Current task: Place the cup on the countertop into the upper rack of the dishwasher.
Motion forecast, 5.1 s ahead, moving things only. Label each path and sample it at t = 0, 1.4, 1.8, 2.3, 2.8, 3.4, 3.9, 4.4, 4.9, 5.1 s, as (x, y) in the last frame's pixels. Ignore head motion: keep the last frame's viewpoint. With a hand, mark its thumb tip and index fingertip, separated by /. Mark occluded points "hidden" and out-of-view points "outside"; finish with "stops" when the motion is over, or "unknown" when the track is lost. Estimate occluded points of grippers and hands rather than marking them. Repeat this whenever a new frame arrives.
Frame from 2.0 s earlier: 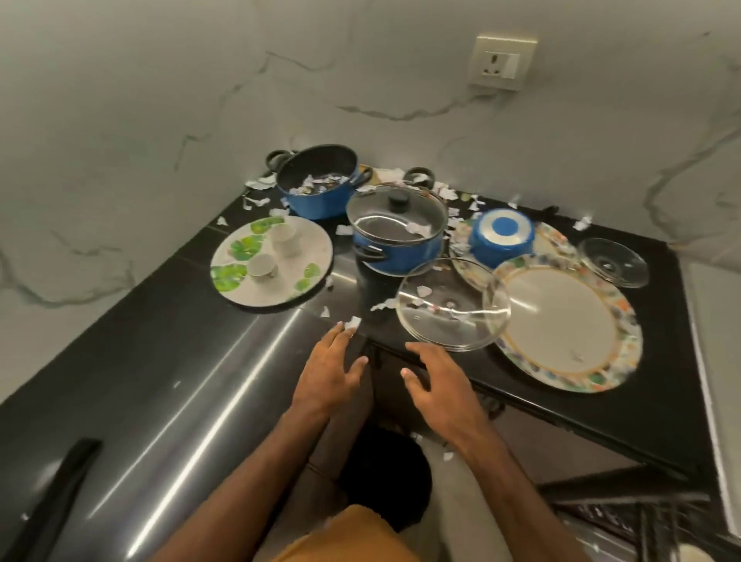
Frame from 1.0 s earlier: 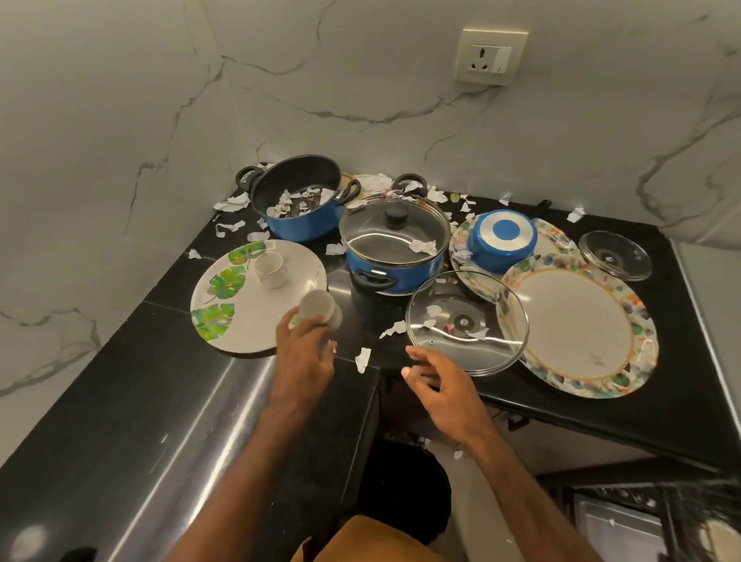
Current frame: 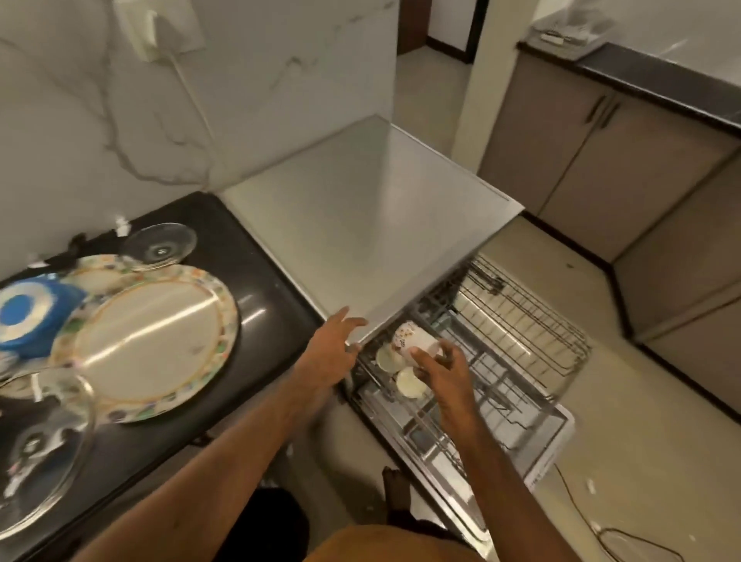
small white patterned cup: (413, 341) (451, 375) (455, 374) stops
small white patterned cup: outside outside outside outside outside outside outside outside outside (5, 518)
left hand: (357, 348)/(365, 322) (378, 326)/(400, 284) (376, 328)/(402, 285) (321, 372)/(309, 331) outside outside outside outside outside outside
right hand: (413, 353)/(433, 341) (446, 380)/(461, 365) (457, 376)/(467, 363) (328, 344)/(324, 338) outside outside outside outside outside outside

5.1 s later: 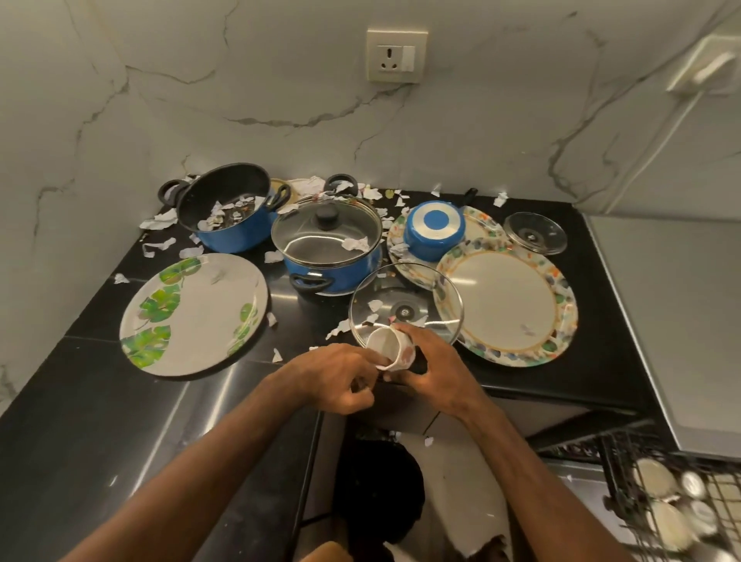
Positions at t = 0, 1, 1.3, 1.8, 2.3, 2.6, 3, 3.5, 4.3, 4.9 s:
small white patterned cup: (390, 348) (638, 398) outside outside outside outside outside outside outside outside
left hand: (371, 392)/(362, 396) (656, 412)/(648, 418) outside (726, 451)/outside (724, 451)/outside (728, 450)/outside (733, 450)/outside (731, 452)/outside (721, 450)/outside (695, 463)/(727, 431)
right hand: (387, 378)/(395, 326) (679, 428)/(694, 399) outside outside outside outside outside outside outside outside

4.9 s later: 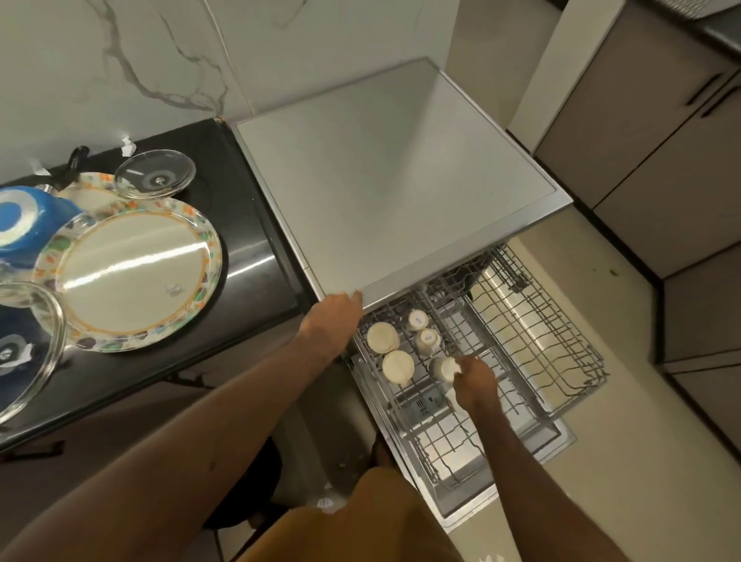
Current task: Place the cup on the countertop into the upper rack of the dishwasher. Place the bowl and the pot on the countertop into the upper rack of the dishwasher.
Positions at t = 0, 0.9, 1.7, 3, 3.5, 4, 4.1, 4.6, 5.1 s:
small white patterned cup: (450, 370) (460, 393) (462, 390) (409, 394) hidden hidden hidden hidden hidden
left hand: (337, 330)/(355, 288) (356, 322)/(365, 305) (362, 318)/(369, 304) (360, 317)/(364, 307) (346, 332)/(346, 307) (148, 402)/(126, 366) (102, 425)/(76, 391) outside outside
right hand: (459, 374)/(459, 363) (461, 396)/(463, 408) (452, 399)/(478, 405) (404, 417)/(417, 392) (389, 356)/(384, 342) (188, 376)/(177, 365) (136, 399)/(126, 385) (5, 421)/outside outside

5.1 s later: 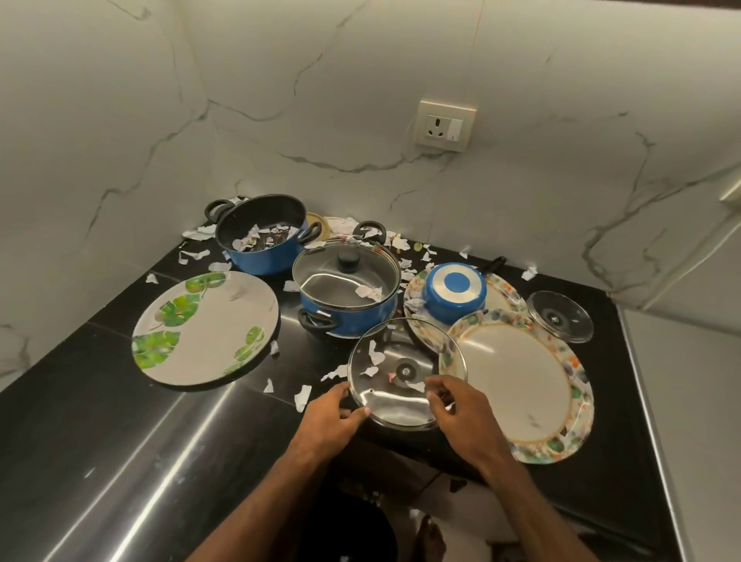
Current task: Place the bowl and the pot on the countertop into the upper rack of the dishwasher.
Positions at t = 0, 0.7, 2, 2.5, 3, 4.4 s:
small blue saucepan: (455, 291) (455, 291) (511, 266) (530, 427) outside outside
left hand: (367, 408)/(352, 378) (395, 352)/(391, 347) (463, 310)/(462, 304) (492, 399)/(513, 396) outside outside
right hand: (431, 393)/(424, 382) (481, 331)/(479, 319) (520, 266)/(524, 244) (581, 424)/(589, 408) outside outside

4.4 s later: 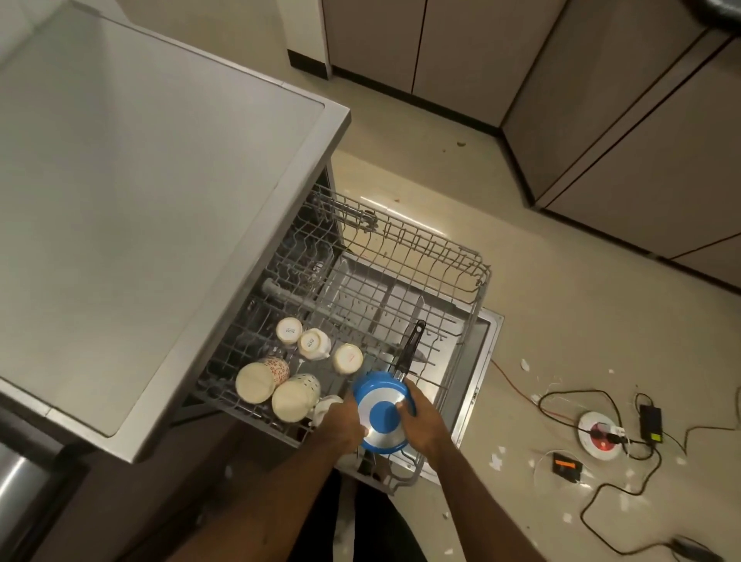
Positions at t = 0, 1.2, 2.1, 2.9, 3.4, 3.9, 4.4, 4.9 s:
small blue saucepan: (382, 411) (364, 483) hidden hidden hidden hidden hidden hidden
left hand: (367, 427)/(355, 404) (176, 486)/(124, 433) outside unknown
right hand: (397, 400)/(404, 382) (156, 460)/(151, 395) outside unknown

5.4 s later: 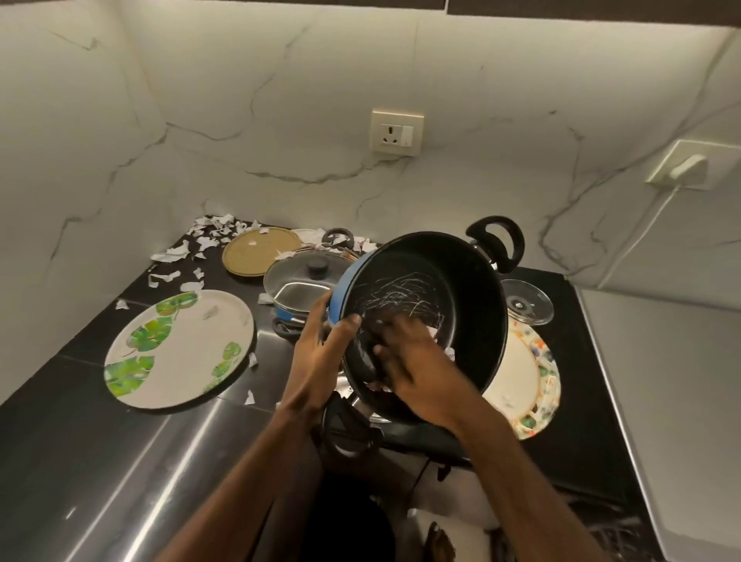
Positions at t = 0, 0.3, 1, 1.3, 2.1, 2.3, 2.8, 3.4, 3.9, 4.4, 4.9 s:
blue two-handled pot without a lid: (419, 324) (446, 309) (498, 295) (461, 284) (458, 281) (461, 281) (478, 268) (451, 243) (497, 301) (615, 381) outside
bunch of torn paper scraps: (438, 348) (413, 353) (436, 294) (445, 270) (485, 330) stops
left hand: (357, 319)/(346, 288) (394, 300)/(372, 265) (456, 283)/(413, 270) (420, 278)/(391, 273) (424, 272)/(374, 255) (432, 274)/(381, 250) (456, 266)/(402, 239) (426, 231)/(381, 224) (463, 284)/(408, 279) (638, 377)/(529, 335) outside
right hand: (381, 355)/(363, 330) (437, 328)/(435, 315) (446, 277)/(429, 278) (474, 252)/(449, 244) (410, 320)/(400, 295) (421, 347)/(408, 325) (419, 321)/(404, 314) (469, 327)/(470, 292) (456, 394)/(468, 344) (642, 488)/(654, 450) outside

